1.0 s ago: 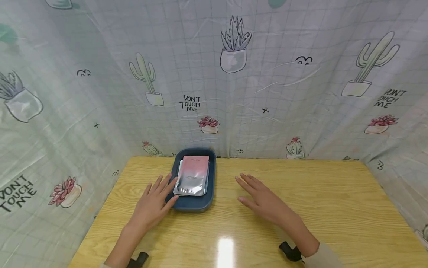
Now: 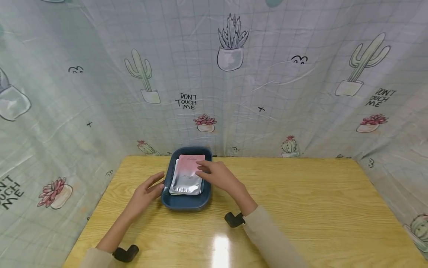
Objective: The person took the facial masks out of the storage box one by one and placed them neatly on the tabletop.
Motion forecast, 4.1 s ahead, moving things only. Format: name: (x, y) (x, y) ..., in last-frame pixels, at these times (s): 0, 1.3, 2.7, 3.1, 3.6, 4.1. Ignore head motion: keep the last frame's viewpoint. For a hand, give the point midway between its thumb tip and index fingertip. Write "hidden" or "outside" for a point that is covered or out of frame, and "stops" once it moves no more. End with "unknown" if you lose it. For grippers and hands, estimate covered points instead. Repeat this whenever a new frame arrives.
pink and silver mask packet: (188, 174) (184, 176) (183, 179) (186, 175) (195, 167) (206, 158)
right hand: (194, 168) (189, 164) (186, 176) (188, 172) (199, 165) (209, 156)

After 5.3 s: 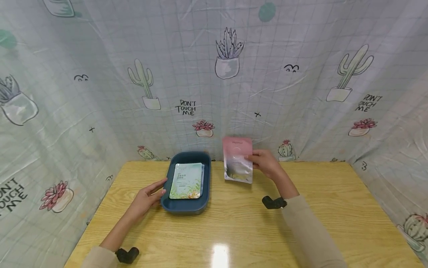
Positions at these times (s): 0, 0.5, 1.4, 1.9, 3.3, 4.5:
pink and silver mask packet: (238, 160) (241, 164) (238, 175) (241, 181) stops
right hand: (244, 157) (245, 159) (244, 173) (250, 168) (189, 169) (190, 163)

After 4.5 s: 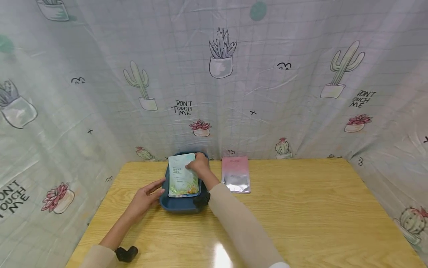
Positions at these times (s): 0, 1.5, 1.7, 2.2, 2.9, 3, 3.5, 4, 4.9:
green floral mask packet: (183, 175) (203, 162) (211, 161) (231, 162) (249, 169) (251, 169) (265, 174) stops
right hand: (188, 162) (206, 159) (215, 157) (235, 159) (253, 166) (256, 166) (270, 172) (273, 176) (241, 165)

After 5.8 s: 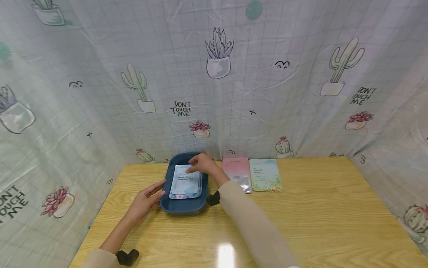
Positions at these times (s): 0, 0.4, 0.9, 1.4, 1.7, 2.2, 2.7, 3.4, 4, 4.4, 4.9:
small light blue mask packet: (185, 179) (184, 178) (183, 180) (181, 176) (181, 177) (177, 190) (179, 190) (202, 169) (231, 162) (246, 160) (268, 154)
right hand: (186, 167) (185, 174) (187, 176) (183, 167) (183, 169) (177, 186) (179, 189) (207, 170) (236, 164) (252, 161) (274, 155)

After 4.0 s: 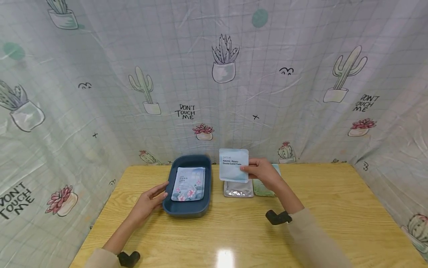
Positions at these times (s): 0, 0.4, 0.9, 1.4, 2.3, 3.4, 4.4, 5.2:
small light blue mask packet: (234, 165) (248, 164) (270, 158) (287, 164) (300, 179) (296, 182) stops
right hand: (239, 167) (254, 165) (277, 159) (295, 164) (309, 181) (293, 172) (214, 169) (191, 169)

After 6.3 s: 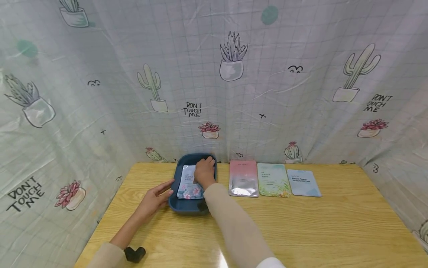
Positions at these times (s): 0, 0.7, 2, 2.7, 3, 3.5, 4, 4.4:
blue lotus-print mask packet: (191, 182) (191, 181) (188, 177) (196, 184) (203, 179) (205, 174) (216, 171) (229, 172)
right hand: (196, 174) (194, 175) (187, 174) (202, 183) (205, 179) (209, 173) (221, 171) (235, 174)

